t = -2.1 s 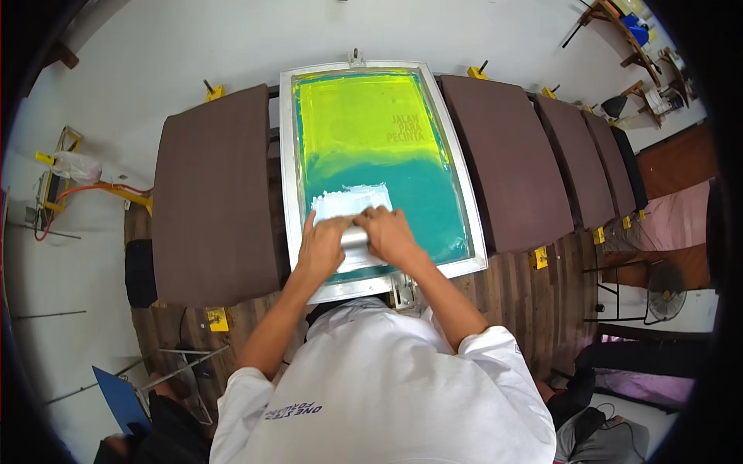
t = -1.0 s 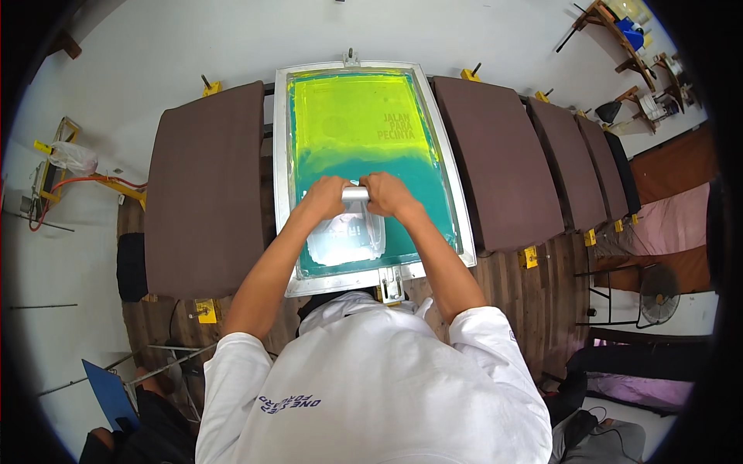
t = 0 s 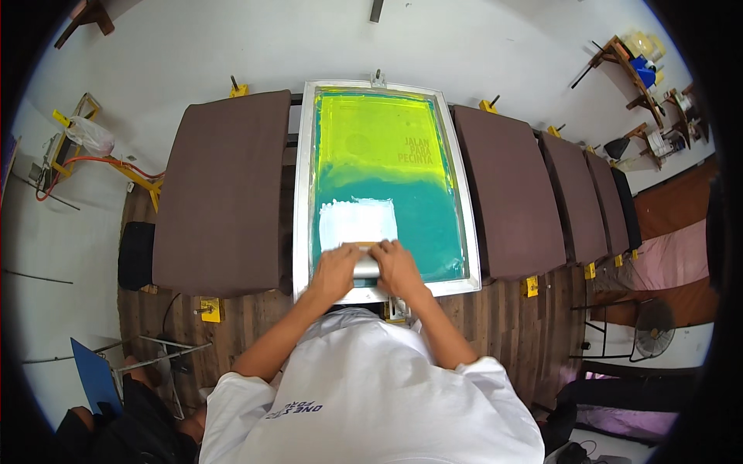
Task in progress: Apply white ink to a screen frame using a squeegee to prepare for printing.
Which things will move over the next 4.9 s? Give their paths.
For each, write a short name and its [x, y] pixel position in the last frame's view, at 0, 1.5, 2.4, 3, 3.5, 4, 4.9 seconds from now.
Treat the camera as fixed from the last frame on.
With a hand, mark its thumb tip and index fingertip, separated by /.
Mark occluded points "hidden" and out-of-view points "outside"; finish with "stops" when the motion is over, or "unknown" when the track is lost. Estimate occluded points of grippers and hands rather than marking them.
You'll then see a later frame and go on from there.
aluminium-handled squeegee: [366, 262] [357, 270] [365, 284] [360, 278] [359, 248] [354, 234] [360, 245]
left hand: [350, 270]/[363, 254] [340, 278]/[355, 261] [345, 292]/[363, 269] [341, 291]/[358, 269] [340, 254]/[361, 240] [336, 239]/[352, 221] [341, 252]/[357, 237]
right hand: [382, 276]/[373, 254] [375, 281]/[367, 262] [385, 295]/[373, 276] [377, 290]/[369, 271] [379, 262]/[372, 243] [372, 241]/[363, 224] [378, 257]/[370, 238]

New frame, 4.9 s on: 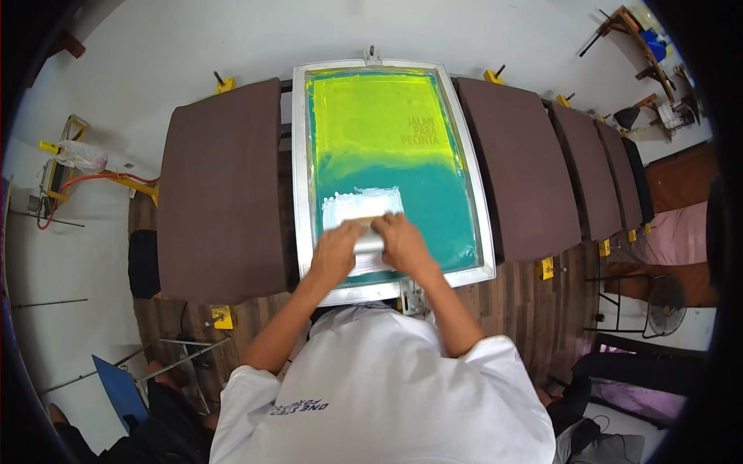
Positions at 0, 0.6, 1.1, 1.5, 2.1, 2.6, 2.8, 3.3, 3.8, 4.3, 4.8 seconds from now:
aluminium-handled squeegee: [368, 239] [365, 221] [373, 274] [370, 260] [364, 219] [374, 276] [366, 225] [376, 274] [369, 262] [360, 244] [365, 240]
left hand: [348, 248]/[364, 232] [347, 228]/[362, 213] [353, 283]/[369, 261] [350, 274]/[364, 252] [344, 230]/[361, 213] [353, 287]/[369, 266] [349, 232]/[363, 218] [359, 280]/[372, 268] [351, 277]/[366, 258] [342, 259]/[360, 233] [347, 254]/[363, 228]
right hand: [388, 250]/[378, 231] [384, 225]/[374, 211] [395, 280]/[380, 263] [391, 272]/[378, 250] [384, 225]/[374, 214] [397, 284]/[380, 267] [387, 227]/[374, 215] [396, 283]/[383, 266] [388, 276]/[377, 256] [381, 250]/[370, 236] [385, 255]/[373, 234]

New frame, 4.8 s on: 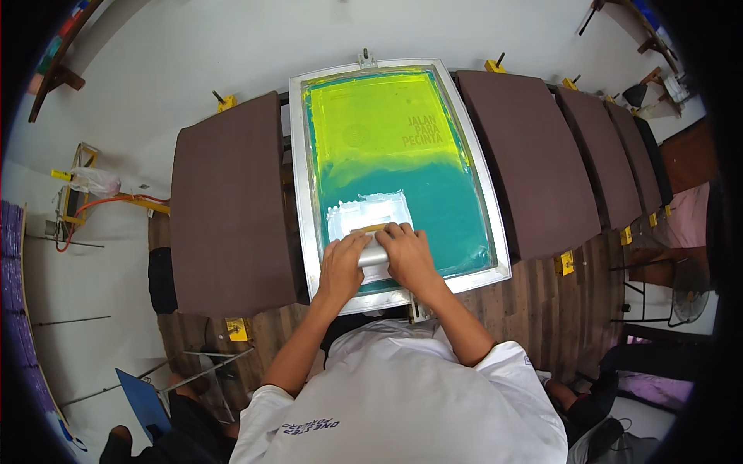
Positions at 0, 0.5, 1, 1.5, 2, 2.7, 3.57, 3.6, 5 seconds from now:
aluminium-handled squeegee: [371, 248] [373, 253] [374, 252] [370, 238] [377, 278] [373, 259] [379, 281] [376, 272] [361, 227]
left hand: [355, 264]/[369, 236] [356, 277]/[371, 249] [356, 271]/[370, 243] [351, 246]/[364, 224] [359, 289]/[373, 267] [355, 271]/[367, 250] [362, 291]/[373, 274] [361, 285]/[372, 272] [346, 236]/[361, 218]
right hand: [394, 262]/[380, 241] [396, 262]/[380, 242] [398, 262]/[381, 241] [391, 241]/[378, 227] [404, 287]/[385, 268] [396, 264]/[381, 250] [401, 285]/[387, 270] [400, 278]/[387, 267] [382, 227]/[370, 214]

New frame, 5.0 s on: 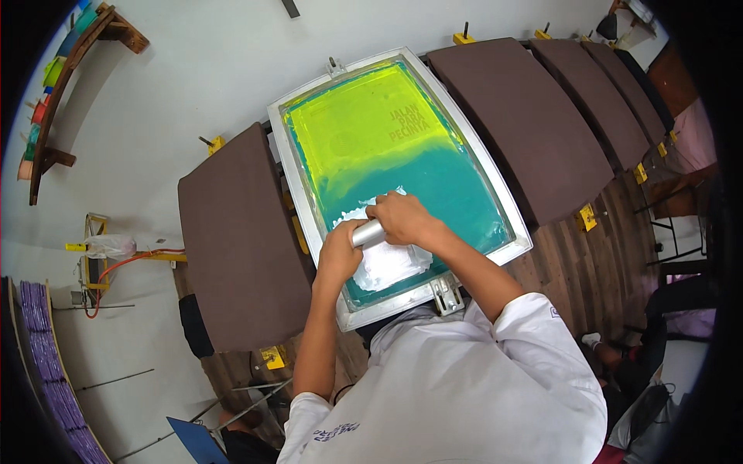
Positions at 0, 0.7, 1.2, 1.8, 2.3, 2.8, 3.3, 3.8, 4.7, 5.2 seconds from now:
aluminium-handled squeegee: [368, 233] [389, 270] [377, 244] [390, 268] [389, 262] [383, 246] [404, 293] [359, 238] [387, 261] [384, 245]
left hand: [355, 245]/[365, 224] [376, 288]/[383, 260] [362, 257]/[371, 240] [373, 277]/[384, 256] [372, 277]/[381, 250] [367, 258]/[380, 239] [387, 308]/[394, 283] [342, 253]/[351, 231] [371, 278]/[381, 255] [366, 258]/[373, 236]
right hand: [389, 228]/[374, 218] [413, 272]/[401, 257] [398, 243]/[391, 235] [411, 267]/[400, 256] [412, 264]/[398, 248] [404, 247]/[395, 236] [429, 296]/[409, 276] [384, 235]/[371, 225] [412, 266]/[396, 251] [408, 243]/[391, 230]

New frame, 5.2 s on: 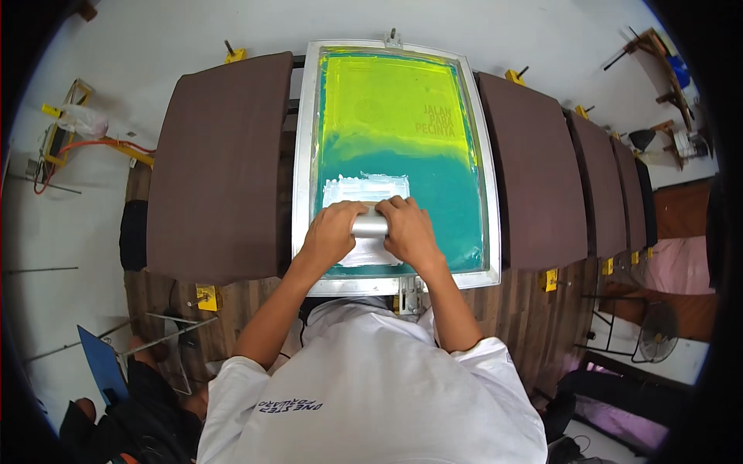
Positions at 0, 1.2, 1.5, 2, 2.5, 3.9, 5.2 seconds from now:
aluminium-handled squeegee: [369, 224] [380, 265] [380, 221] [382, 257] [378, 271] [378, 252] [378, 274]
left hand: [346, 230]/[363, 211] [358, 275]/[371, 262] [359, 222]/[370, 209] [357, 268]/[367, 255] [356, 277]/[370, 259] [355, 257]/[368, 247] [352, 279]/[368, 263]
right hand: [393, 232]/[381, 213] [400, 273]/[386, 254] [397, 229]/[385, 209] [403, 265]/[387, 250] [399, 285]/[385, 257] [398, 260]/[382, 241] [396, 285]/[383, 260]

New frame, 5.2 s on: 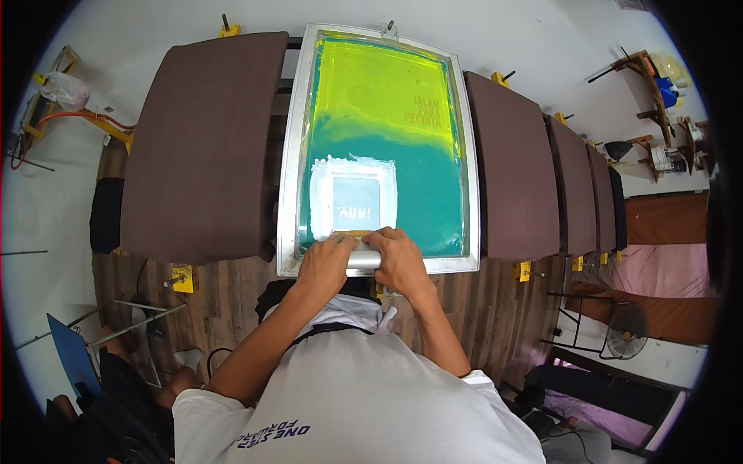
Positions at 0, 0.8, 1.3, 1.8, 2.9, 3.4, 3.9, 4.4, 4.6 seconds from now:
aluminium-handled squeegee: [362, 254] [361, 258] [362, 260] [365, 256] [362, 256] [361, 254] [355, 252] [355, 248] [347, 243]
left hand: [337, 259]/[352, 242] [336, 269]/[353, 248] [334, 278]/[354, 247] [338, 275]/[355, 245] [335, 275]/[354, 245] [334, 272]/[353, 246] [329, 269]/[345, 240] [330, 255]/[352, 235] [328, 251]/[346, 238]
right hand: [379, 265]/[367, 241] [398, 289]/[398, 295] [398, 289]/[407, 298] [397, 288]/[408, 298] [396, 286]/[408, 297] [394, 283]/[405, 299] [391, 283]/[397, 296] [375, 259]/[379, 231] [368, 254]/[361, 237]

